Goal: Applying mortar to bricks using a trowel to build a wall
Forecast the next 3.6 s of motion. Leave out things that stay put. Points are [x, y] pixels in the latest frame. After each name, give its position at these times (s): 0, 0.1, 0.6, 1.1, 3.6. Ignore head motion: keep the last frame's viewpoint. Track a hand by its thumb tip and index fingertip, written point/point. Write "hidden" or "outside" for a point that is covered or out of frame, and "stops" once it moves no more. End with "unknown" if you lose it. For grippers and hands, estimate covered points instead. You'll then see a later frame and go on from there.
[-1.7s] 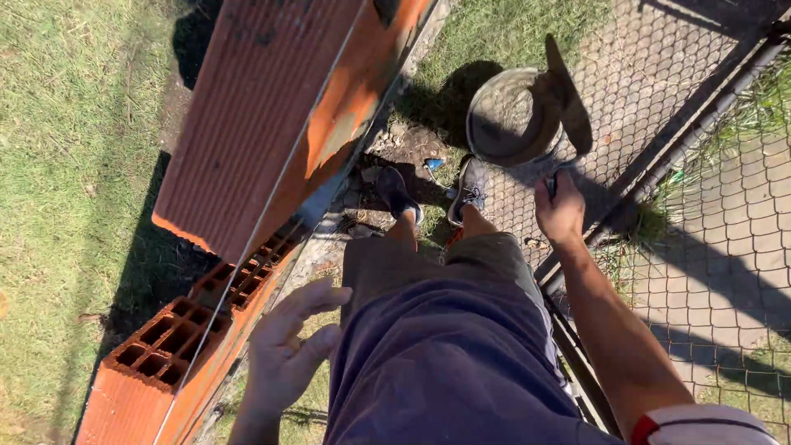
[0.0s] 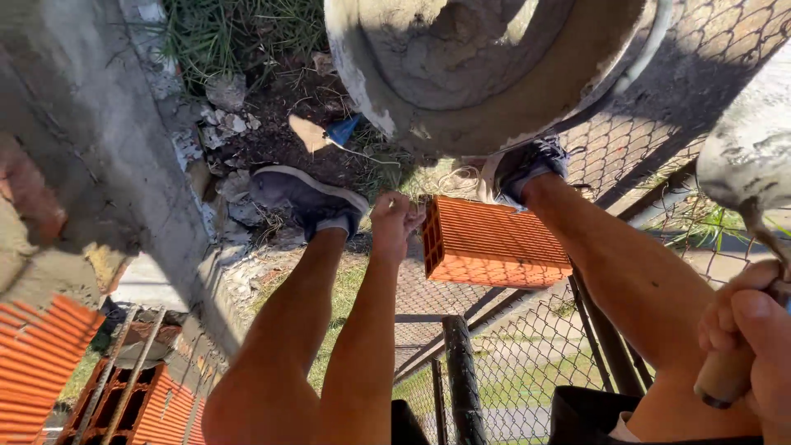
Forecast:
steel trowel with wooden handle: [749, 192] [745, 190] outside outside hidden
blue plumb bob with white string: [342, 131] [338, 131] [421, 408] hidden hidden
left hand: [405, 200]/[405, 200] [408, 227]/[409, 226] outside unknown
right hand: [771, 294]/[774, 301] [740, 286]/[744, 295] [788, 420]/[790, 431] outside unknown

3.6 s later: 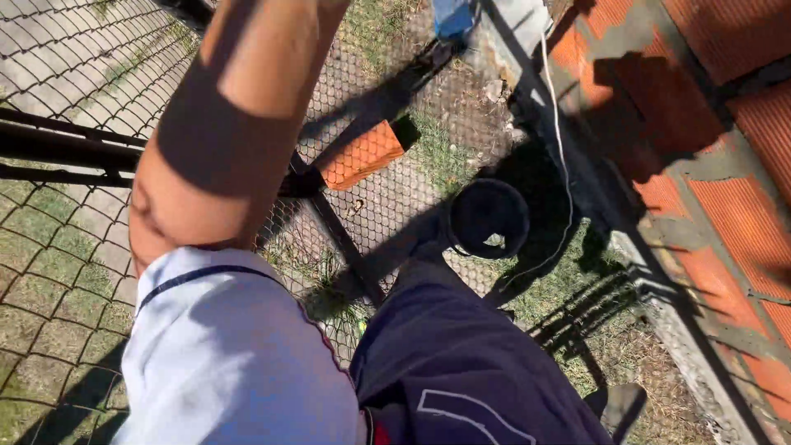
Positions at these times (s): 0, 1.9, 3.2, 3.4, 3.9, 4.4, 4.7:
steel trowel with wooden handle: hidden [526, 339] [652, 144] [663, 114] [667, 57] [684, 17] [659, 9]

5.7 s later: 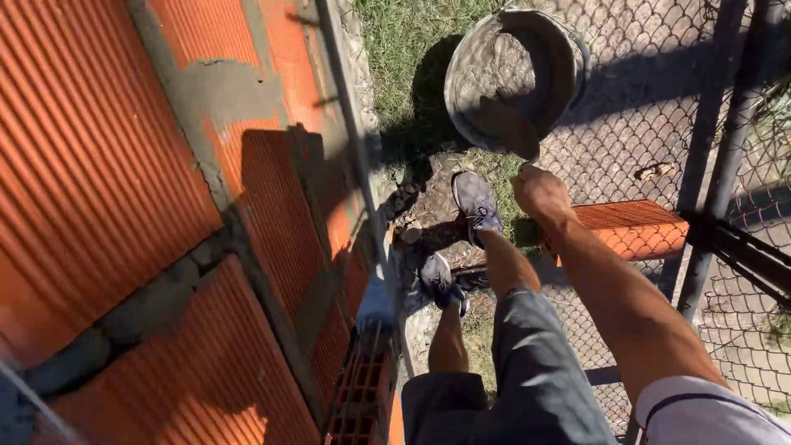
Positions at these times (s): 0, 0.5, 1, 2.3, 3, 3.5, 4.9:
steel trowel with wooden handle: [510, 130] [484, 123] [550, 172] [297, 264] [283, 288] [279, 226] [276, 249]
right hand: [510, 180]/[518, 185] [492, 154]/[498, 173] [565, 236]/[551, 237] [368, 284]/[357, 309] [347, 310]/[343, 341] [349, 252]/[339, 291] [324, 279]/[334, 311]

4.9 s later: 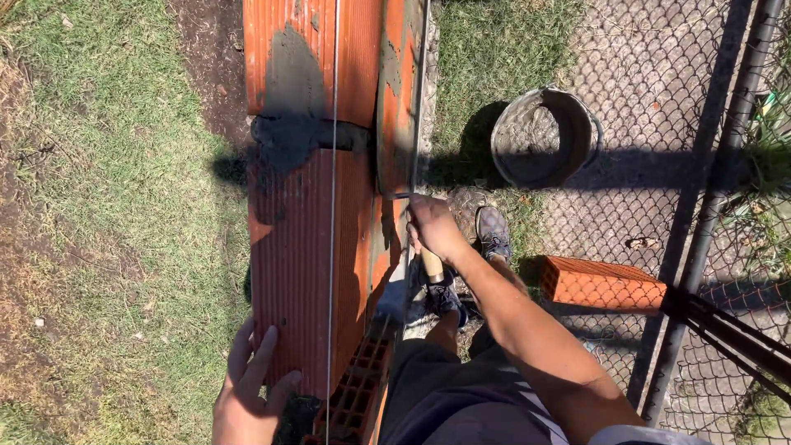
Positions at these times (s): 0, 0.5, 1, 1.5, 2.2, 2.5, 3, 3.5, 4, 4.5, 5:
steel trowel with wooden handle: [391, 167] [395, 311] [407, 240] [433, 242] [406, 252] [399, 262] [397, 270] [394, 285] [412, 322] [406, 325] [426, 299]
left hand: [295, 378]/[275, 333] [298, 369]/[273, 319] [307, 375]/[280, 326] [310, 372]/[288, 326] [283, 402]/[267, 357] [290, 394]/[271, 348] [308, 371]/[277, 319] [311, 370]/[279, 321] [308, 367]/[278, 318] [306, 365]/[276, 318] [308, 372]/[276, 322]
right hand: [415, 197]/[413, 223] [438, 343]/[446, 370] [440, 259]/[429, 280] [426, 282]/[426, 287] [402, 285]/[401, 285] [399, 291]/[396, 293] [402, 296]/[400, 304] [401, 314]/[400, 323] [416, 343]/[411, 355] [402, 354]/[401, 365] [417, 327]/[420, 334]

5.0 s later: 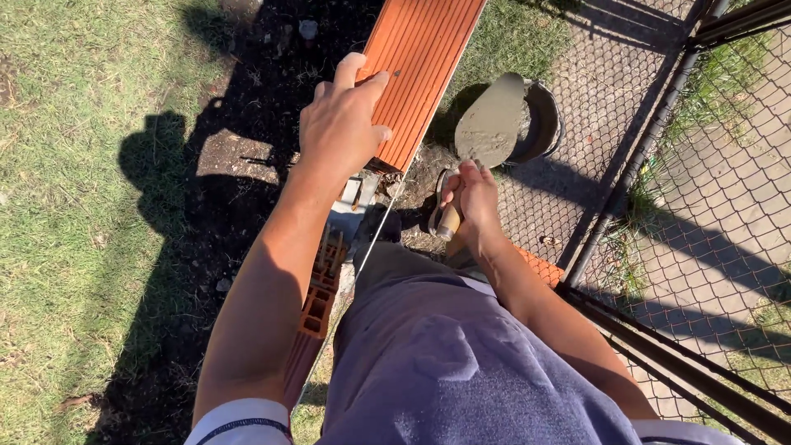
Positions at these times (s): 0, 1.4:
steel trowel with wooden handle: [487, 133] [446, 98]
left hand: [389, 137]/[381, 71] [386, 142]/[380, 92]
right hand: [463, 163]/[463, 170] [469, 118]/[454, 130]

